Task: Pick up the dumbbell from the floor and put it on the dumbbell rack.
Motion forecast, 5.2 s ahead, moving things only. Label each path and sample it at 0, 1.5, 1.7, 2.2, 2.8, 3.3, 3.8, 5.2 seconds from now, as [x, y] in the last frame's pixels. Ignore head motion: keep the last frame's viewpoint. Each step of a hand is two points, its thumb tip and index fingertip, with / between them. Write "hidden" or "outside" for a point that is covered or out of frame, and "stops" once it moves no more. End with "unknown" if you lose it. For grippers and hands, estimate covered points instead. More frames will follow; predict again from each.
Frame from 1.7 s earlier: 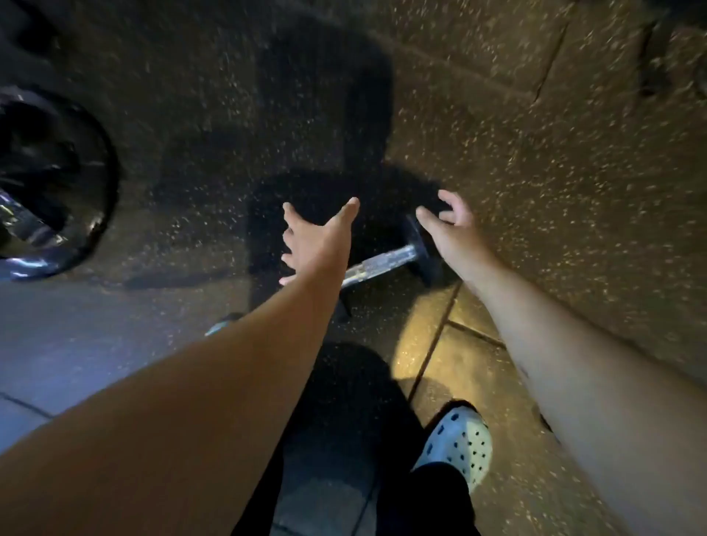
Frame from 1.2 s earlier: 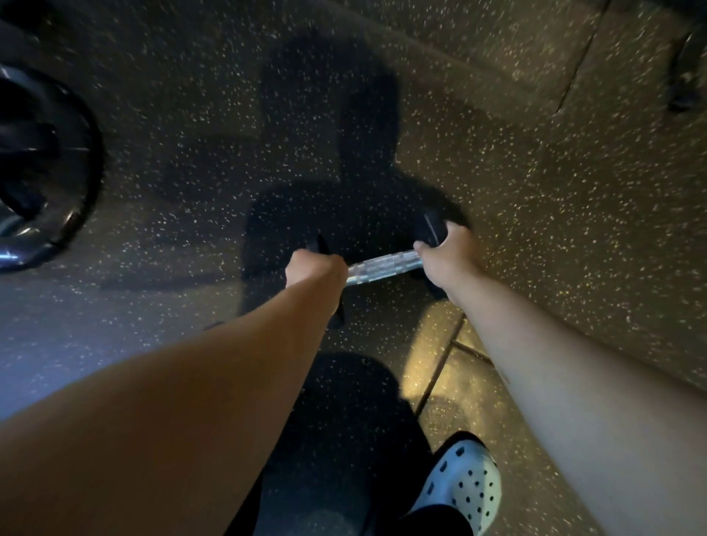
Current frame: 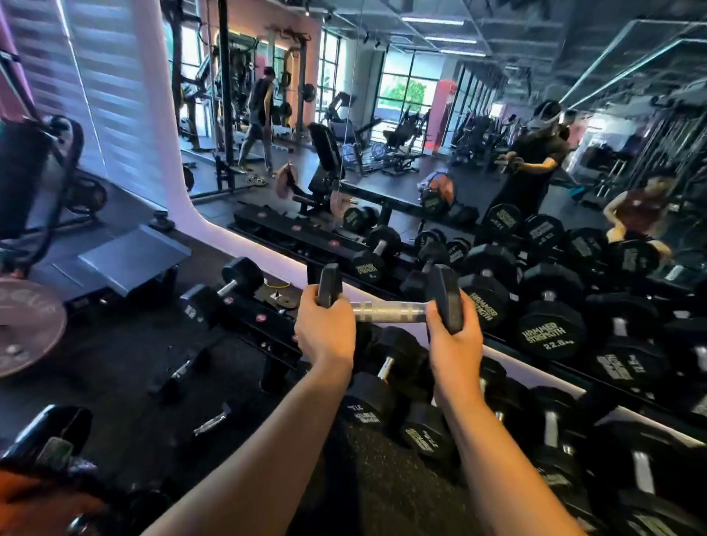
small black dumbbell with thin heads: [389, 312] [278, 173] [280, 172] [269, 181] [260, 193] [260, 191] [266, 176] hidden
left hand: [334, 290]/[333, 292] [259, 178]/[262, 185] [260, 177]/[263, 184] [253, 188]/[254, 194] [248, 199]/[247, 205] [250, 194]/[238, 207] [295, 166]/[282, 169] [622, 463]/[660, 483]
right hand: [426, 299]/[437, 285] [296, 173]/[295, 171] [293, 171]/[293, 169] [279, 180]/[277, 176] [269, 191]/[268, 191] [269, 186]/[270, 187] [318, 165]/[319, 168] outside

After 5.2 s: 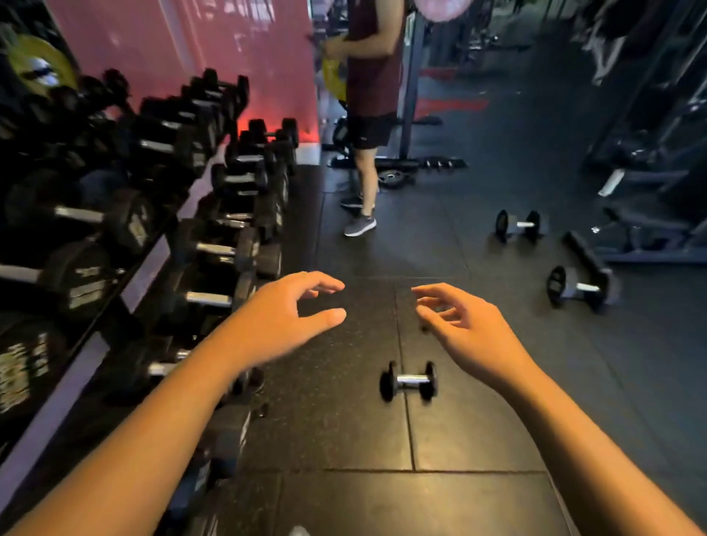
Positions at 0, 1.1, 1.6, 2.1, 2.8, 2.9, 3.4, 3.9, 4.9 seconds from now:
small black dumbbell with thin heads: [410, 380] [410, 380] [414, 378] [418, 321] [407, 178] [399, 166] [307, 170] outside hidden
left hand: [347, 310]/[351, 286] [413, 348]/[406, 338] [398, 371]/[391, 367] [400, 313]/[395, 310] [375, 175]/[360, 169] [366, 165]/[346, 159] [247, 189]/[220, 180] unknown
right hand: [418, 308]/[409, 294] [432, 353]/[436, 352] [428, 372]/[432, 370] [435, 314]/[441, 310] [429, 168]/[436, 157] [423, 153]/[427, 140] [320, 150]/[314, 127] outside unknown

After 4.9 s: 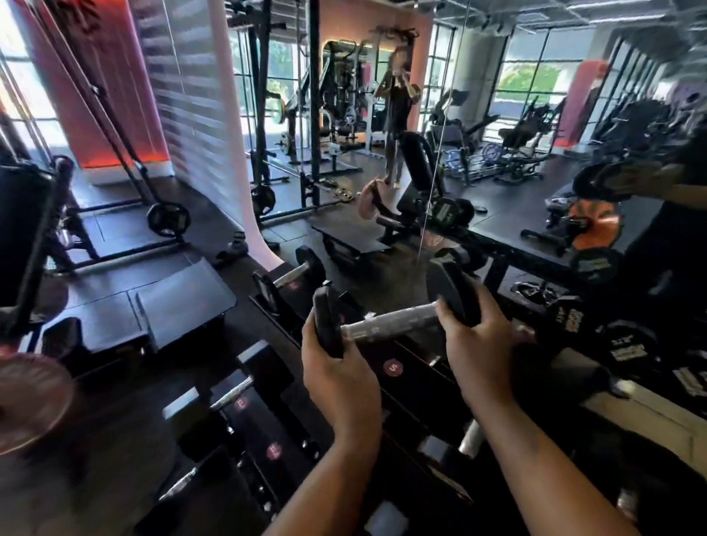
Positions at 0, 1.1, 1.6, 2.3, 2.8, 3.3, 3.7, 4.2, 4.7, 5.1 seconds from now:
small black dumbbell with thin heads: [391, 323] [333, 304] stops
left hand: [347, 330]/[326, 306] [320, 317]/[303, 308] [324, 316]/[303, 309] [434, 324]/[410, 286] unknown
right hand: [439, 303]/[447, 278] [351, 289]/[352, 278] [350, 289]/[353, 284] [561, 336]/[570, 320] unknown

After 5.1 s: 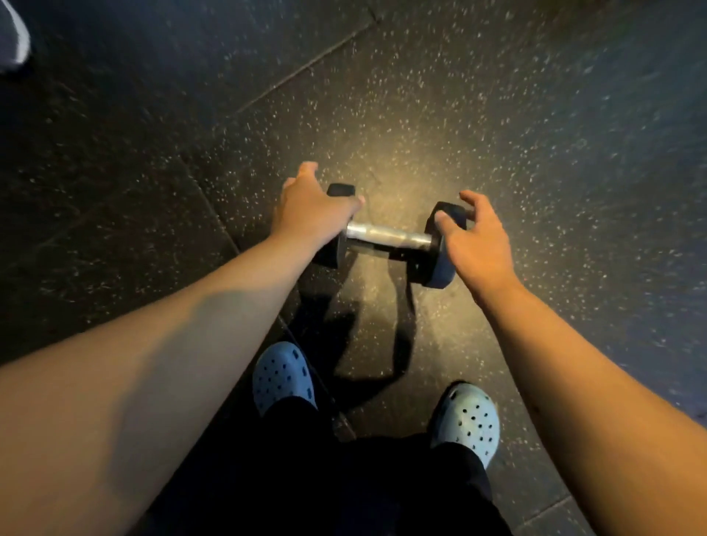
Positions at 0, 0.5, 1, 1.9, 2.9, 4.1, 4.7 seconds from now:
black dumbbell with thicker heads: [387, 236] [390, 238] [393, 206] hidden hidden hidden hidden
left hand: [361, 195]/[315, 165] [351, 218]/[330, 196] [275, 172]/[216, 120] unknown
right hand: [433, 218]/[457, 196] [428, 228]/[451, 216] [521, 178]/[609, 78] unknown

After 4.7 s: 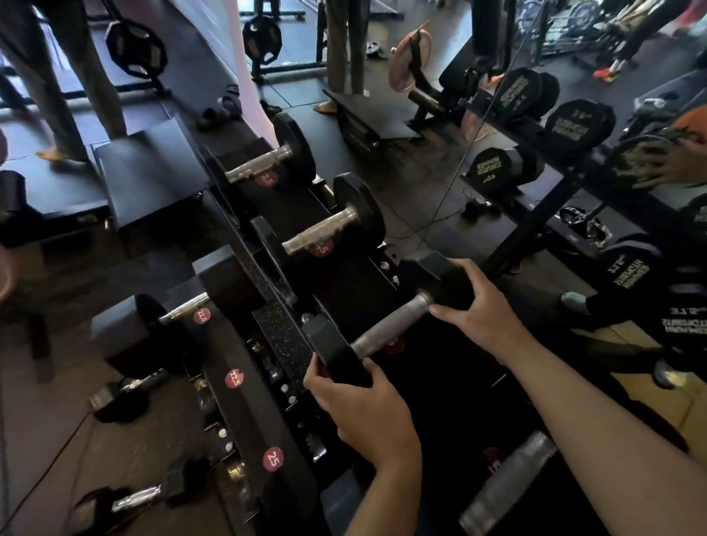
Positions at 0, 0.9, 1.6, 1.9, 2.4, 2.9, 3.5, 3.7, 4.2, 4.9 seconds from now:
left hand: [369, 356]/[322, 350] [385, 370]/[328, 361] [330, 302]/[260, 291] [249, 215]/[182, 220] [185, 103]/[141, 122] [226, 162]/[208, 148] [229, 136]/[179, 158] [243, 163]/[189, 180] [286, 233]/[267, 219] [284, 227]/[260, 222]
right hand: [433, 312]/[438, 272] [437, 325]/[447, 296] [460, 297]/[468, 259] [407, 220]/[417, 178] [283, 87]/[297, 69] [277, 125]/[289, 131] [281, 121]/[299, 124] [309, 121]/[324, 121] [340, 172]/[358, 180] [331, 177]/[344, 195]

